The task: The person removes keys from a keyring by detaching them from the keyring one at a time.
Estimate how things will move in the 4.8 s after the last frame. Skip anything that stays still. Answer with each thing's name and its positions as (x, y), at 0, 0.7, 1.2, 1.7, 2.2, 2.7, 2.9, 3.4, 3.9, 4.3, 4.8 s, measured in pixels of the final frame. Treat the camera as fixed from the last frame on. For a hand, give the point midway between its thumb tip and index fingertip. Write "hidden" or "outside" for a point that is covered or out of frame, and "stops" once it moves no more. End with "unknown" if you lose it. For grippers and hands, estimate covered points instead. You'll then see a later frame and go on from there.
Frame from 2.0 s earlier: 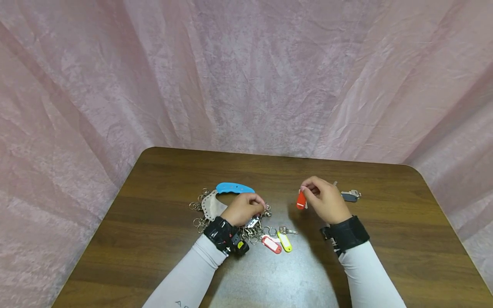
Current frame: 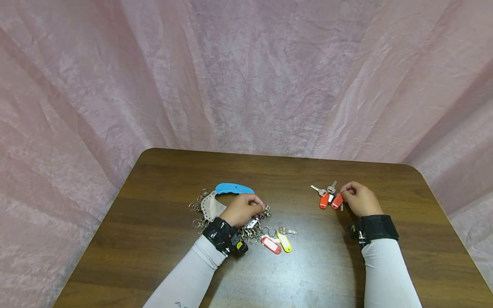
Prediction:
left hand: (261, 208) (261, 208) (260, 209) (261, 211) (262, 217) (261, 225) (261, 226) (261, 222) (259, 216) stops
right hand: (340, 191) (342, 192) (332, 181) (314, 184) (293, 194) (281, 206) (278, 208) (269, 219) stops

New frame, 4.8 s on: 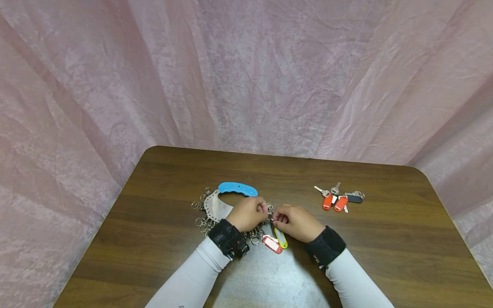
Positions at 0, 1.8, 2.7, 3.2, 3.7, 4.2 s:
key with yellow tag: (280, 237) (279, 225) stops
right hand: (272, 221) (271, 211) stops

